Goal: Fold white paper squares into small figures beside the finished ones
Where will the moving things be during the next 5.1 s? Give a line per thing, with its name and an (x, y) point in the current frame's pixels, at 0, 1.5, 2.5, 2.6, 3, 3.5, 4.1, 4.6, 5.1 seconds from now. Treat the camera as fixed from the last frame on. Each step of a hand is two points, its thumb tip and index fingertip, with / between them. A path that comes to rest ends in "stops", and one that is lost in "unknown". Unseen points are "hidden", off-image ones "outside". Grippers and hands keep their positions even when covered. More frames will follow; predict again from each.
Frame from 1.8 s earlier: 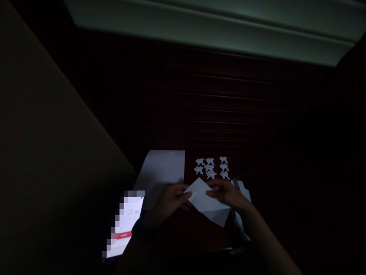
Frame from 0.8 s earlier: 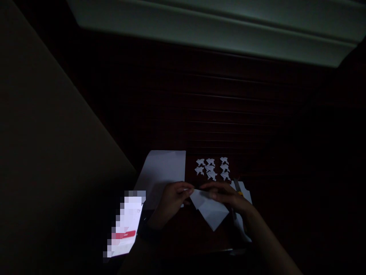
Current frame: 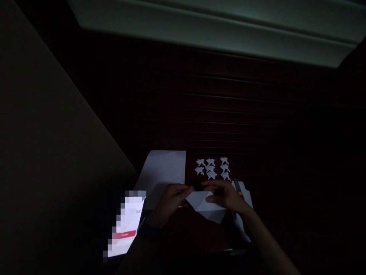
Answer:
creased white paper piece: (208, 205) (193, 210) (192, 210) (192, 210) (194, 217) (195, 219) (205, 212) (209, 202) (201, 193)
left hand: (193, 189)/(196, 192) (196, 193)/(198, 185) (193, 195)/(198, 192) (195, 194)/(200, 193) (203, 197)/(206, 192) (201, 193)/(208, 190) (198, 188)/(201, 186) (194, 184)/(197, 185) (188, 183)/(189, 184)
right hand: (208, 201)/(203, 185) (216, 193)/(208, 187) (216, 192)/(212, 193) (215, 193)/(212, 194) (211, 191)/(207, 182) (215, 191)/(212, 189) (210, 187)/(206, 181) (208, 187)/(208, 195) (218, 179)/(218, 170)

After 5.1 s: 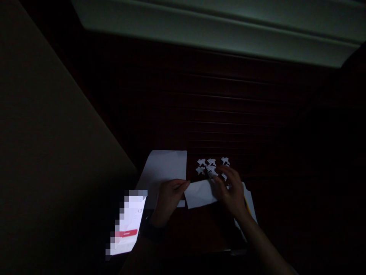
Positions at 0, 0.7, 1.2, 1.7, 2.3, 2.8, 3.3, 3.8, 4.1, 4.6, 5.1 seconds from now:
creased white paper piece: (202, 193) (213, 176) (214, 171) (213, 170) (213, 168) (217, 166) (217, 160) (212, 159) (214, 159) (215, 159) (211, 159)
left hand: (190, 183)/(191, 184) (190, 184)/(194, 177) (198, 189)/(200, 187) (197, 187)/(198, 184) (197, 184)/(197, 178) (198, 182)/(197, 175) (197, 178)/(196, 173) (195, 178)/(193, 173) (199, 181)/(196, 174) (199, 181)/(199, 176) (199, 178)/(197, 172)
right hand: (219, 179)/(219, 170) (209, 192)/(205, 185) (216, 183)/(214, 186) (215, 179)/(214, 180) (215, 178)/(213, 175) (214, 175)/(212, 174) unknown

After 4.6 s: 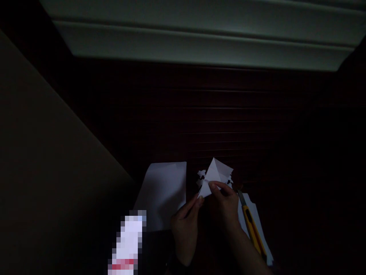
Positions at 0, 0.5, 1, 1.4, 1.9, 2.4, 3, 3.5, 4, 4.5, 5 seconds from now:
creased white paper piece: (215, 176) (210, 176) (206, 181) (203, 181) (203, 183) (202, 184) (202, 187) (195, 183) (190, 179) stops
left hand: (200, 202)/(199, 196) (199, 199)/(197, 190) (202, 198)/(204, 196) (199, 198)/(201, 194) (199, 198)/(201, 196) (199, 198)/(202, 196) (202, 201)/(204, 206) (199, 198)/(199, 207) (194, 195)/(197, 200) (195, 195)/(199, 200) (193, 195)/(195, 201)
right hand: (213, 186)/(212, 184) (209, 188)/(207, 186) (205, 190)/(203, 189) (206, 189)/(211, 176) (210, 188)/(209, 192) (211, 186)/(208, 193) (213, 185)/(209, 190) (203, 193)/(205, 203) (197, 201)/(198, 209) (197, 201)/(198, 210) (195, 205)/(198, 211)

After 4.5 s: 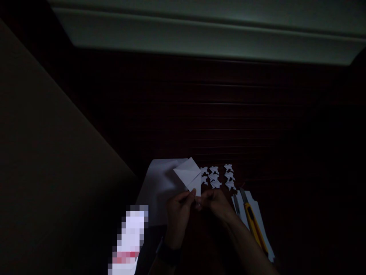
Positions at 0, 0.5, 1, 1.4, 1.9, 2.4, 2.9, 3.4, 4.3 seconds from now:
creased white paper piece: (190, 176) (190, 176) (196, 178) (199, 180) (202, 186) (201, 188) (201, 187) (193, 191) (196, 199)
left hand: (196, 192)/(200, 196) (194, 192)/(196, 198) (197, 195)/(199, 199) (199, 196)/(200, 200) (202, 199)/(202, 209) (202, 200)/(203, 210) (202, 200)/(203, 210) (192, 195)/(189, 207) (194, 195)/(197, 199)
right hand: (197, 197)/(198, 206) (196, 201)/(199, 207) (201, 197)/(205, 199) (205, 196)/(208, 197) (208, 191)/(214, 193) (212, 186)/(216, 189) (214, 182)/(214, 190) (215, 181)/(209, 185) (202, 199)/(207, 199)

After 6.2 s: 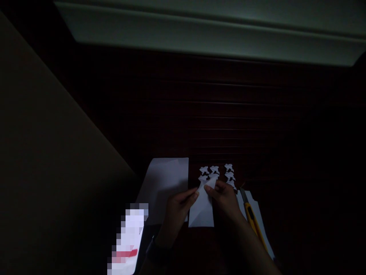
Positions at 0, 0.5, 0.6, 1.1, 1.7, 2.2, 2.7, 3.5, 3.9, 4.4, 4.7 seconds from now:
left hand: (198, 195)/(199, 188) (198, 195)/(200, 186) (199, 194)/(203, 187) (196, 193)/(194, 185) (199, 195)/(199, 189) (199, 194)/(202, 194) (201, 198)/(203, 195) (200, 198)/(199, 192) (198, 196)/(197, 193) (200, 200)/(199, 193) (206, 203)/(206, 188)
right hand: (208, 188)/(209, 190) (208, 188)/(208, 184) (207, 188)/(206, 185) (207, 188)/(209, 181) (208, 191)/(210, 176) (206, 192)/(207, 178) (207, 194)/(206, 179) (205, 196)/(204, 183) (205, 193)/(204, 185) (202, 198)/(201, 187) (204, 194)/(204, 186)

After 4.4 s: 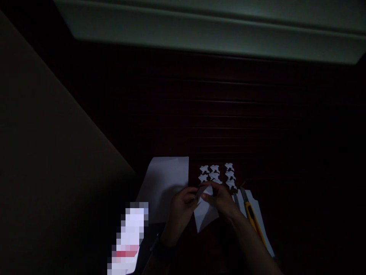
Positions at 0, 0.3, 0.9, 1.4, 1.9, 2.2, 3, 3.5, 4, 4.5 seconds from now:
creased white paper piece: (205, 209) (207, 208) (204, 210) (208, 208) (211, 206) (217, 210) (202, 207) (197, 199) (199, 202) (200, 203)
left hand: (201, 199)/(200, 192) (207, 202)/(206, 187) (201, 194)/(204, 192) (207, 195)/(208, 189) (208, 193)/(208, 188) (208, 199)/(210, 191) (200, 196)/(202, 193) (194, 191)/(192, 187) (198, 194)/(199, 187) (198, 195)/(200, 189)
right hand: (203, 196)/(202, 186) (204, 192)/(204, 185) (205, 197)/(204, 187) (211, 195)/(210, 187) (214, 197)/(214, 179) (217, 196)/(215, 187) (210, 194)/(209, 185) (203, 196)/(204, 196) (206, 189)/(206, 196) (206, 189)/(205, 196)

